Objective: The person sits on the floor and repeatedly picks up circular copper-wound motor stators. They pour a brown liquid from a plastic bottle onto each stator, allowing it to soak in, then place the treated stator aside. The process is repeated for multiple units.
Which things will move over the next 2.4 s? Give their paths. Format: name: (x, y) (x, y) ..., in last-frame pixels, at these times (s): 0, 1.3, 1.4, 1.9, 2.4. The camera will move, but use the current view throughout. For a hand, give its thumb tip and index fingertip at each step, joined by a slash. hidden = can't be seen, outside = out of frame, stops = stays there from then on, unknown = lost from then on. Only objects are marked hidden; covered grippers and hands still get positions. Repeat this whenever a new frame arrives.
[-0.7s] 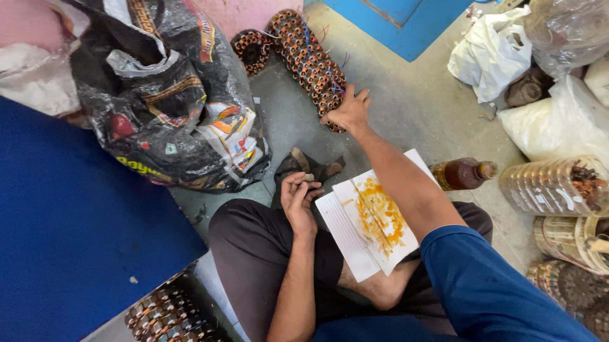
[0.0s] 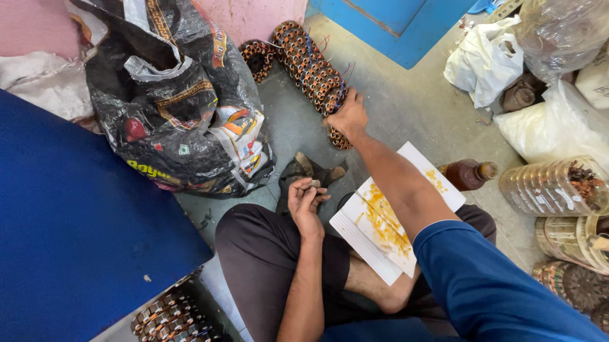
copper-wound motor stator: (341, 135) (340, 134) (339, 124) (342, 110) (342, 110)
left hand: (312, 189)/(309, 181) (315, 192)/(311, 182) (316, 193)/(311, 183) (318, 191)/(314, 182) (301, 180)/(311, 178)
right hand: (320, 125)/(350, 88) (324, 133)/(364, 90) (323, 127)/(366, 87) (320, 112)/(363, 64) (238, 61)/(251, 22)

